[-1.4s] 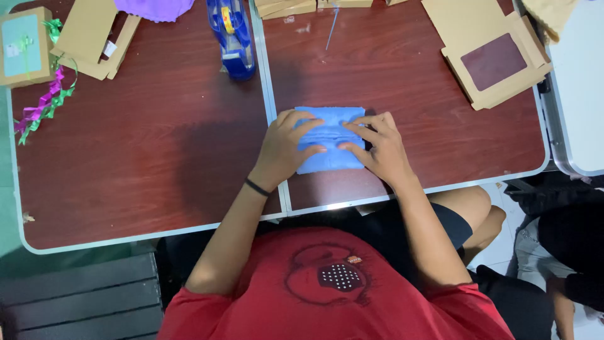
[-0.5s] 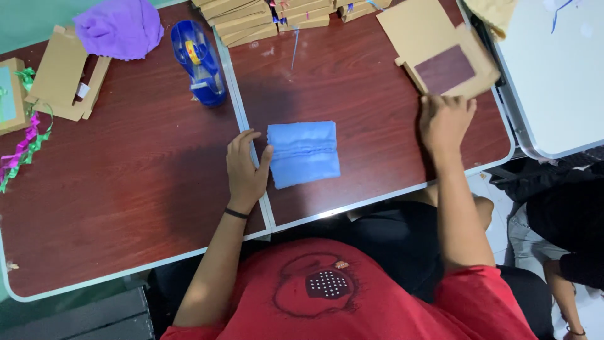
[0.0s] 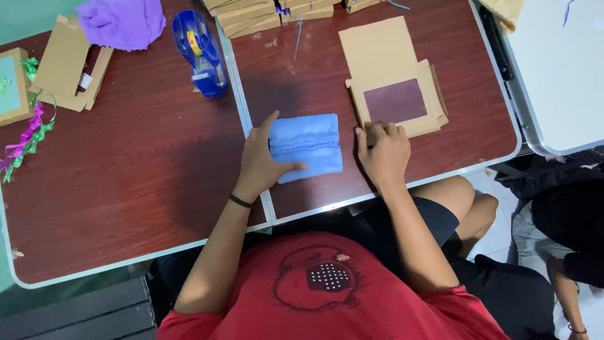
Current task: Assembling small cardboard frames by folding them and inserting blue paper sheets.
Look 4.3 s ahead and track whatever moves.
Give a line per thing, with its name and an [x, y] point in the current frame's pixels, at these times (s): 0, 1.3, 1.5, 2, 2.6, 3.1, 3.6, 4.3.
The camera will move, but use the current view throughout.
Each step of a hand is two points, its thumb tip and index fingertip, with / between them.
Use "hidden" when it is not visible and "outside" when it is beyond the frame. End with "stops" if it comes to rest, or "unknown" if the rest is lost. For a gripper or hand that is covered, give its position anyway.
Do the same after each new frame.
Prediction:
brown cardboard window box: [390, 83] [403, 71] [399, 77] [384, 83] [383, 89] stops
left hand: [311, 164]/[275, 111] [415, 222]/[425, 216] [386, 192]/[391, 192] [285, 158]/[283, 150] [293, 164]/[277, 131] [290, 160]/[284, 135] [289, 158]/[280, 152] [295, 155]/[294, 144]
right hand: [358, 131]/[368, 127] [421, 107]/[416, 108] [408, 111]/[408, 110] [369, 132]/[373, 129] [327, 153]/[327, 126] [327, 149]/[324, 133] [320, 151]/[314, 136] [315, 148]/[313, 141]

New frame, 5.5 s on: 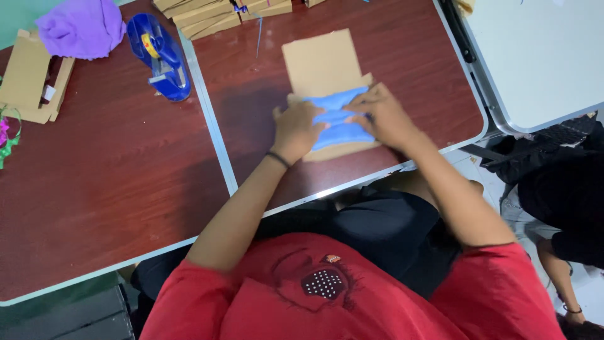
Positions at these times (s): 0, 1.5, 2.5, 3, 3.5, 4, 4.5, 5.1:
folded blue sheet: [337, 118] [280, 152] [279, 147] [277, 149] [278, 142] stops
brown cardboard window box: [330, 94] [275, 126] [275, 122] [273, 121] [274, 120] [269, 125] stops
left hand: [325, 122]/[323, 107] [309, 149]/[310, 140] [306, 147]/[313, 148] [297, 171]/[306, 137] [292, 158]/[305, 115] [295, 162]/[309, 114] [301, 162]/[316, 136] [313, 159]/[312, 152]
right hand: [349, 120]/[345, 111] [310, 164]/[311, 148] [316, 176]/[329, 157] [318, 174]/[328, 159] [316, 172]/[323, 163] [319, 169]/[325, 163] [322, 159]/[328, 150] [322, 158]/[329, 147]

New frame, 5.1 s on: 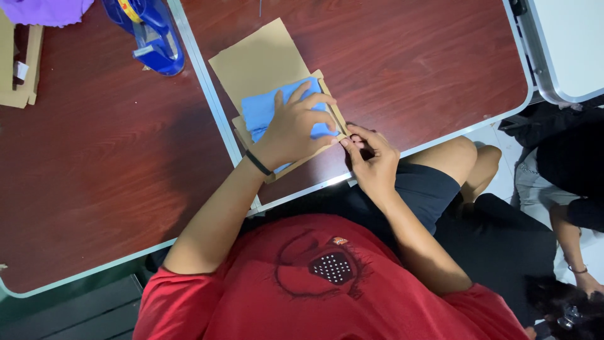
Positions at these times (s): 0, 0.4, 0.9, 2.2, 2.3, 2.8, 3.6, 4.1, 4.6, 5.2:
folded blue sheet: [287, 123] [287, 123] [293, 130] [325, 115] [326, 115] [326, 116] [322, 118] [323, 117] [340, 125] [342, 127]
brown cardboard window box: [277, 100] [276, 100] [275, 101] [296, 100] [297, 100] [297, 99] [295, 102] [296, 102] [312, 133] [324, 146]
left hand: [331, 140]/[329, 132] [334, 144]/[333, 140] [311, 106]/[306, 101] [307, 102]/[324, 84] [310, 103]/[322, 91] [339, 99]/[340, 78] [339, 100]/[349, 94] [344, 98]/[342, 90] [254, 136]/[233, 113] [274, 139]/[279, 137]
right hand: [342, 139]/[350, 126] [341, 139]/[343, 129] [338, 145]/[334, 137] [376, 99]/[363, 81] [375, 99]/[363, 83] [375, 97]/[363, 85] [362, 98]/[364, 85] [359, 97]/[361, 87] [349, 81]/[346, 76] [337, 79]/[331, 73]

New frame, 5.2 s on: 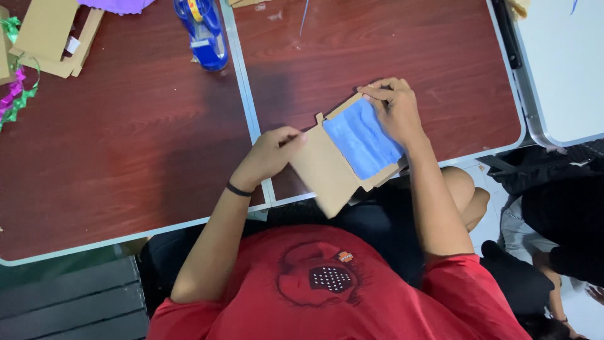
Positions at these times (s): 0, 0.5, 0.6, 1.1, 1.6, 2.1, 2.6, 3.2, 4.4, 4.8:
folded blue sheet: [363, 138] [362, 137] [362, 138] [358, 138] [359, 138] [363, 139] [373, 143] [356, 170] [314, 166] [305, 162]
brown cardboard window box: [346, 151] [344, 149] [345, 150] [343, 151] [344, 151] [348, 151] [357, 142] [336, 165] [302, 164] [301, 163]
left hand: [305, 137]/[306, 138] [315, 124]/[324, 115] [314, 128]/[322, 118] [310, 136]/[322, 120] [320, 126]/[323, 121] [325, 121]/[324, 113] [347, 145]/[334, 99] [319, 122]/[316, 109] [305, 149]/[288, 109] [297, 143]/[293, 112]
right hand: [365, 95]/[360, 89] [362, 102]/[358, 86] [362, 102]/[358, 86] [349, 105]/[356, 88] [351, 109]/[357, 89] [348, 125]/[358, 91] [362, 128]/[370, 98] [363, 139]/[363, 128] [335, 131]/[336, 136] [337, 131]/[337, 132]

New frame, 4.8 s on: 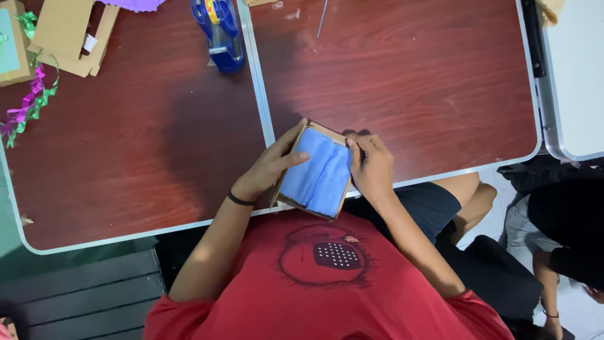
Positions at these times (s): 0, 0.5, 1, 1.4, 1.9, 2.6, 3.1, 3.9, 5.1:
folded blue sheet: [317, 172] [323, 176] [343, 200] [340, 192] [342, 191] [343, 189] [344, 188] hidden [328, 154]
brown cardboard window box: [313, 172] [319, 174] [319, 173] [320, 175] [320, 175] [319, 176] [318, 176] [327, 181] [309, 180]
left hand: [311, 157]/[308, 123] [329, 157]/[312, 122] [320, 139]/[312, 124] [317, 144]/[315, 132] [321, 141]/[326, 132] [345, 152]/[344, 137] [347, 151]/[344, 137] [338, 145]/[349, 133] [338, 161]/[334, 146]
right hand: [350, 141]/[349, 141] [341, 148]/[340, 141] [340, 150]/[340, 146] [355, 150]/[351, 133] [352, 149]/[350, 134] [344, 167]/[352, 133] [353, 156]/[356, 136] [352, 155]/[346, 139] [352, 168]/[346, 157]

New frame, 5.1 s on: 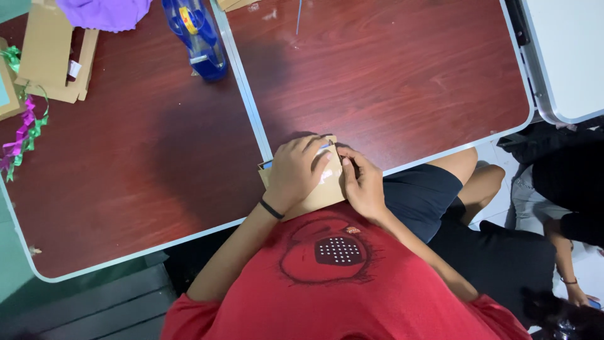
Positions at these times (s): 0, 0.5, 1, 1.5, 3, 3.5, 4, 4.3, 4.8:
folded blue sheet: [321, 148] [270, 167] [270, 169] [267, 172] [266, 172] [264, 172] hidden hidden hidden
brown cardboard window box: [306, 177] [305, 180] [304, 182] [302, 187] [303, 189] [302, 187] [299, 185] [297, 186] [300, 176]
left hand: [332, 155]/[326, 140] [339, 155]/[319, 154] [327, 152]/[325, 141] [324, 153]/[326, 147] [323, 160]/[323, 149] [322, 152]/[318, 150] [320, 154]/[318, 153] [316, 152]/[315, 152] [309, 140]/[312, 137]
right hand: [346, 160]/[339, 150] [340, 161]/[340, 145] [336, 160]/[333, 146] [339, 160]/[331, 146] [341, 166]/[337, 151] [337, 165]/[333, 153] [333, 165]/[328, 154] [331, 171]/[325, 158] [348, 151]/[353, 141]

